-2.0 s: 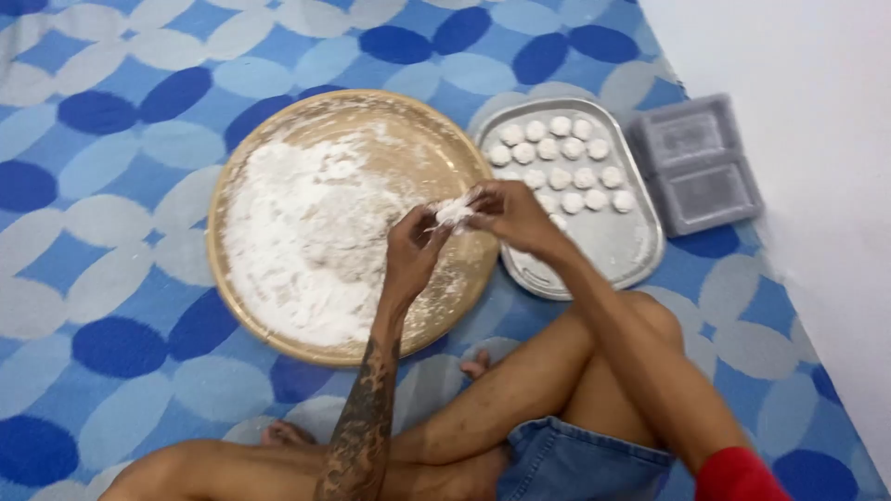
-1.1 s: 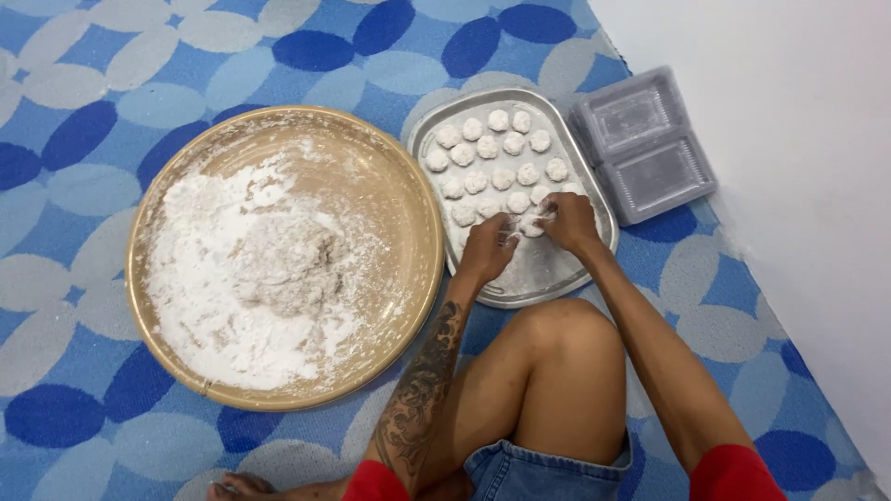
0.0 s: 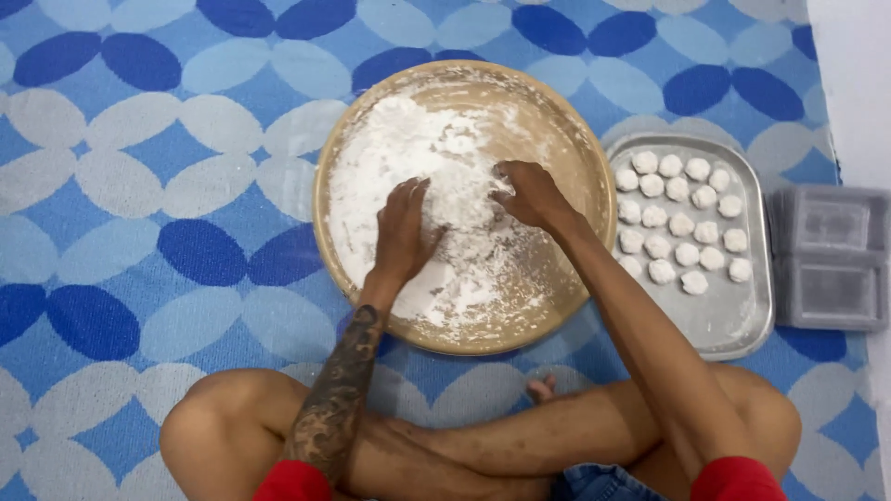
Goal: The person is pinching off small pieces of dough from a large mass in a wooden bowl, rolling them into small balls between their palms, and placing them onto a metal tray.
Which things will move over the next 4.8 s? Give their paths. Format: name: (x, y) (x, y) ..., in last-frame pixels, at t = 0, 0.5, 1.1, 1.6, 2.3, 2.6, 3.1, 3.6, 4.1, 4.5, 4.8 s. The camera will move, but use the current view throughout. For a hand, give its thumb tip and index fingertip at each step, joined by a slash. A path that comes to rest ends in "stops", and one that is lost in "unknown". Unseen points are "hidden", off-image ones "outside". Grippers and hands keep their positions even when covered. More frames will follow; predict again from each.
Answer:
small floured dough piece: hidden hidden (503, 155) (468, 174) (498, 149) (494, 165) (484, 166) (491, 163) (493, 130) (513, 110) (535, 88)
left hand: (443, 232)/(427, 183) (455, 239)/(440, 192) (453, 238)/(445, 206) stops
right hand: (492, 196)/(492, 180) (452, 190)/(455, 174) (494, 172)/(503, 160) (481, 190)/(454, 169) (499, 166)/(497, 152) (496, 185)/(494, 168) (477, 178)/(479, 170) (491, 177)/(487, 162) (510, 101)/(508, 127) (515, 120)/(509, 105) (527, 101)/(523, 86)

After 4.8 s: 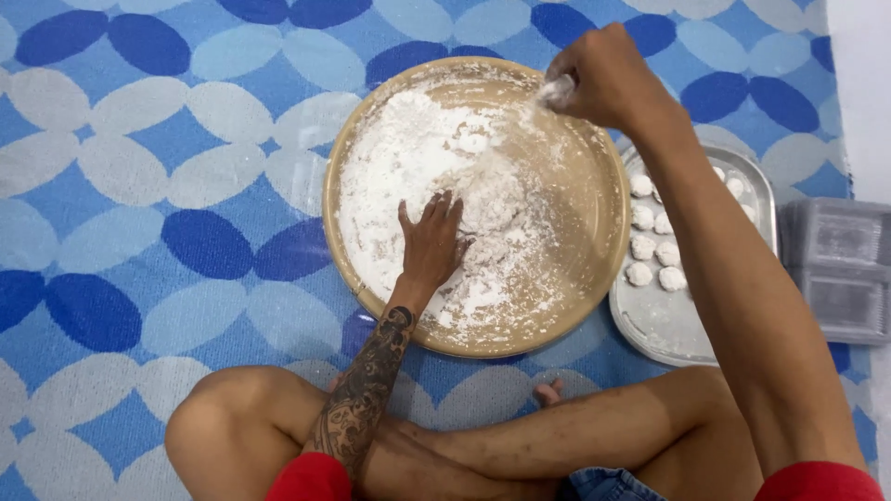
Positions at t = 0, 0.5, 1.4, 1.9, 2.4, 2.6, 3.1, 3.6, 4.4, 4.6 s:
small floured dough piece: (555, 92) (514, 216) (507, 244) (440, 294) (448, 284) (449, 266) (426, 267) (441, 268) (429, 278) (446, 267)
left hand: (465, 237)/(460, 201) (461, 223)/(450, 197) (488, 294)/(477, 216) (425, 264)/(406, 224) (417, 261)/(406, 228) (412, 257)/(402, 226) (405, 257)/(399, 234) (405, 258)/(403, 238) stops
right hand: (547, 104)/(543, 89) (505, 226)/(513, 207) (493, 254)/(504, 227) (443, 298)/(443, 301) (447, 293)/(448, 280) (446, 276)/(450, 255) (425, 275)/(427, 268) (433, 276)/(435, 262) (432, 290)/(429, 279) (446, 284)/(449, 264)

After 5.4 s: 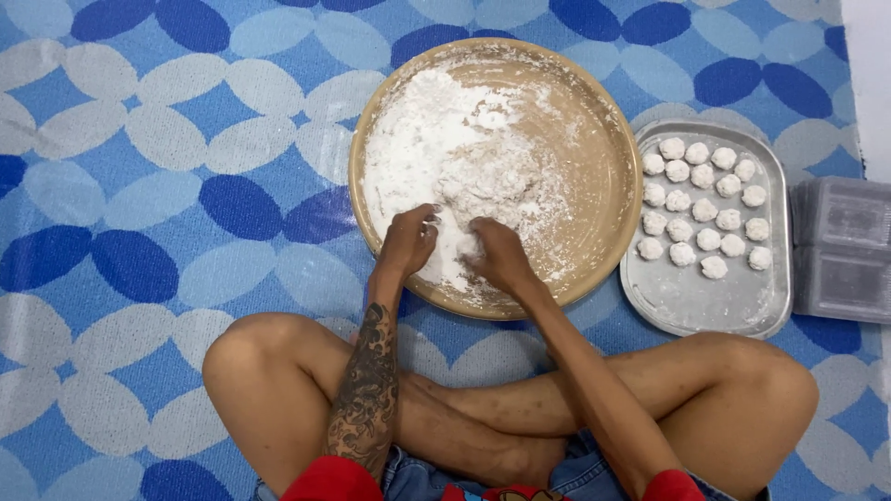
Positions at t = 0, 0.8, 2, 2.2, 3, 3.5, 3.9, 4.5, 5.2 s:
small floured dough piece: (468, 245) (470, 254) (497, 225) (495, 224) (456, 250) (466, 250) (467, 249) (498, 227) (507, 221)
left hand: (430, 229)/(441, 214) (439, 220)/(435, 203) (490, 230)/(488, 219) (483, 229)/(481, 214) (446, 230)/(444, 213) (442, 229)/(441, 214) (440, 225)/(440, 210) (488, 233)/(488, 228) (497, 233)/(496, 227)
right hand: (464, 260)/(469, 232) (467, 258)/(465, 247) (492, 239)/(505, 221) (499, 236)/(508, 221) (455, 265)/(458, 269) (464, 260)/(465, 249) (466, 269)/(464, 264) (497, 244)/(514, 215) (512, 231)/(519, 222)

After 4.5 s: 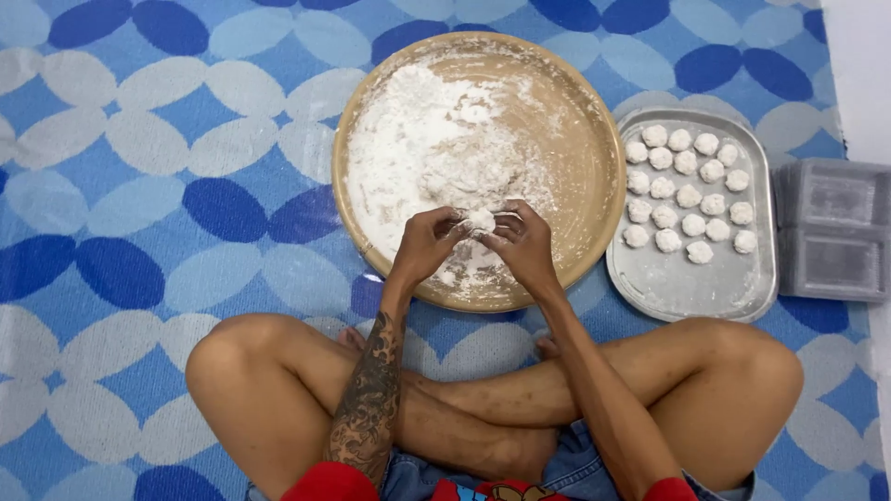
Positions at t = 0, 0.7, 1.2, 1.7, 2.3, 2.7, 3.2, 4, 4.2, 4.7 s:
small floured dough piece: (480, 221) (490, 214) (487, 212) (495, 213) (490, 214) (496, 214) (492, 215) (494, 206) stops
left hand: (470, 228)/(471, 223) (480, 228)/(479, 221) (485, 229)/(478, 220) (492, 228)/(483, 217) (487, 229)/(480, 219) (487, 229)/(481, 220) (488, 227)/(480, 215) (486, 218)/(478, 207) stops
right hand: (480, 238)/(496, 208) (494, 224)/(501, 215) (487, 230)/(497, 211) (499, 222)/(510, 210) (494, 226)/(504, 215) (501, 226)/(509, 212) (498, 222)/(505, 215) (499, 220)/(510, 206) (493, 225)/(502, 207) (490, 224)/(498, 206)

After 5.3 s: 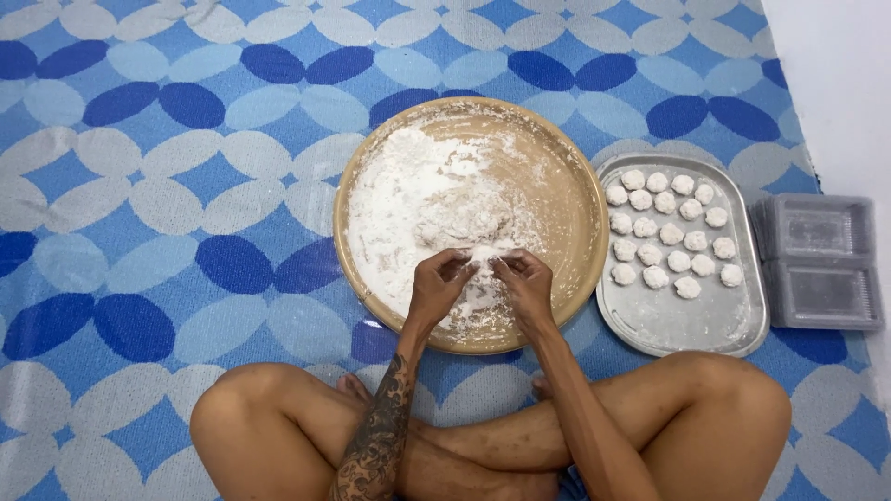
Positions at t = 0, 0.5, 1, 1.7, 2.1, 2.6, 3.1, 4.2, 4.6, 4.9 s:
left hand: (481, 267)/(474, 256) (473, 266)/(463, 240) (474, 262)/(470, 250) (480, 268)/(473, 260) (480, 270)/(474, 265) (478, 267)/(472, 267) (477, 268)/(471, 265) (487, 265)/(473, 263) (482, 268)/(476, 260) (481, 268)/(475, 250)

